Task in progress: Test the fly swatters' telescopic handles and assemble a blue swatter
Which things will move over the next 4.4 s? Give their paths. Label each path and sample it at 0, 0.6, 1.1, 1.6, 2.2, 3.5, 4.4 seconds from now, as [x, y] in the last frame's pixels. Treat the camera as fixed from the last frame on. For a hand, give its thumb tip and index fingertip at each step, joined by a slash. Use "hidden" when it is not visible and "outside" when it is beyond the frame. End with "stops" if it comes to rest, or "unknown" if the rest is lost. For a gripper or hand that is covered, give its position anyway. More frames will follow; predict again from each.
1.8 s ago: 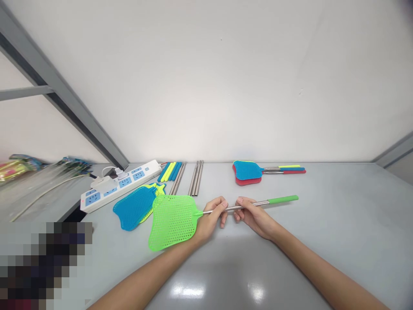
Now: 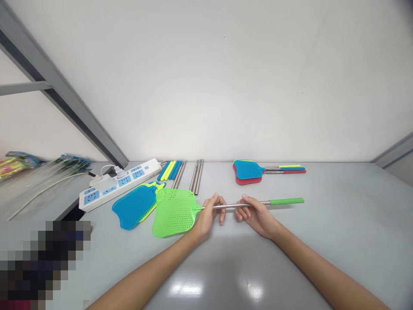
green fly swatter with telescopic metal handle: [190, 209] [191, 207] [191, 209] [191, 209] [192, 213] [189, 221] [194, 213]
left hand: [218, 194]/[224, 212] [221, 194]/[225, 210] [222, 195]/[225, 210] [223, 195]/[225, 210] [223, 201]/[226, 215] [226, 207]/[224, 229] [219, 197]/[224, 218]

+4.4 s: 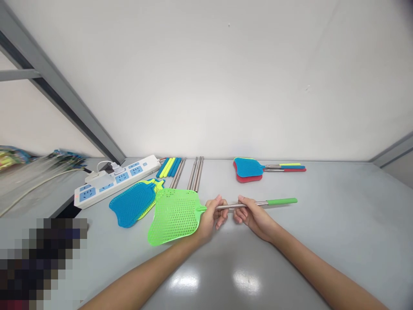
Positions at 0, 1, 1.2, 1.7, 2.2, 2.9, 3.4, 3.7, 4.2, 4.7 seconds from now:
green fly swatter with telescopic metal handle: [194, 211] [194, 199] [194, 199] [201, 199] [202, 202] [203, 205] [206, 206] [207, 203] [206, 200] [203, 198]
left hand: [220, 195]/[225, 216] [204, 189]/[210, 201] [202, 189]/[210, 200] [213, 190]/[215, 210] [214, 192]/[216, 215] [216, 192]/[218, 216] unknown

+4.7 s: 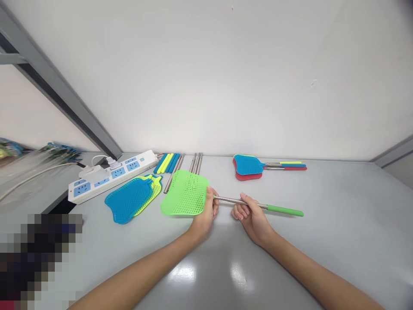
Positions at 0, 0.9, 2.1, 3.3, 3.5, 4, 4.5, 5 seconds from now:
green fly swatter with telescopic metal handle: [201, 195] [204, 198] [207, 202] [198, 209] [202, 213] [203, 206] [198, 195] [204, 198]
left hand: [209, 188]/[217, 203] [219, 191]/[216, 210] [235, 200]/[233, 220] [220, 199]/[223, 224] [224, 202]/[226, 227] [217, 194]/[226, 217] [205, 189]/[213, 206] [214, 192]/[219, 213]
right hand: [242, 194]/[252, 215] [239, 203]/[242, 225] [237, 199]/[245, 220] [242, 200]/[251, 221] [239, 202]/[248, 224] [240, 199]/[250, 217] stops

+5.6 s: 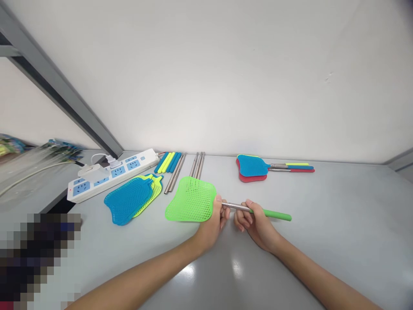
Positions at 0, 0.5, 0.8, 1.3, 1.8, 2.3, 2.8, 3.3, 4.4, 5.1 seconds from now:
green fly swatter with telescopic metal handle: [210, 201] [211, 202] [211, 207] [214, 207] [210, 203] [212, 201] [221, 193] [221, 192] [227, 191] [217, 190]
left hand: [220, 194]/[227, 219] [222, 197]/[226, 221] [226, 202]/[226, 227] [228, 202]/[228, 226] [222, 196]/[229, 216] [222, 197]/[231, 208] [213, 195]/[222, 208] [218, 194]/[226, 210] [227, 199]/[228, 215] [216, 190]/[222, 197]
right hand: [246, 201]/[253, 221] [246, 200]/[253, 222] [246, 203]/[255, 226] [249, 201]/[256, 223] [246, 197]/[253, 218] [248, 196]/[256, 217] [252, 196]/[262, 214] [252, 195]/[260, 213] [255, 190]/[262, 208] [251, 190]/[254, 208]

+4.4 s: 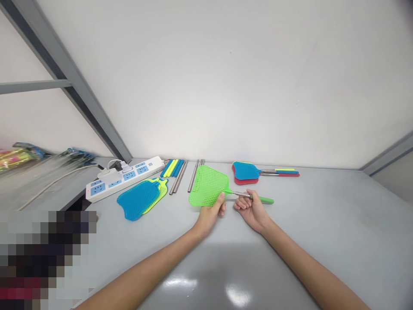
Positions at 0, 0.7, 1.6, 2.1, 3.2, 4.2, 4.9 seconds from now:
green fly swatter with telescopic metal handle: [225, 190] [216, 189] [219, 186] [218, 186] [225, 182] stops
left hand: [224, 196]/[225, 210] [215, 189]/[220, 195] [217, 188]/[225, 188] [215, 187]/[224, 187] stops
right hand: [248, 189]/[254, 204] [244, 189]/[247, 204] [246, 187]/[248, 203] [244, 189]/[243, 200] [249, 188]/[247, 184] stops

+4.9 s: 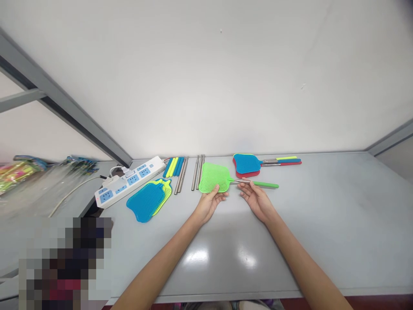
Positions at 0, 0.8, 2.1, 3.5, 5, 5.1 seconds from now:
right hand: [252, 182]/[246, 179] [253, 184]/[249, 183] [255, 184]/[248, 182] [253, 184]/[251, 186] stops

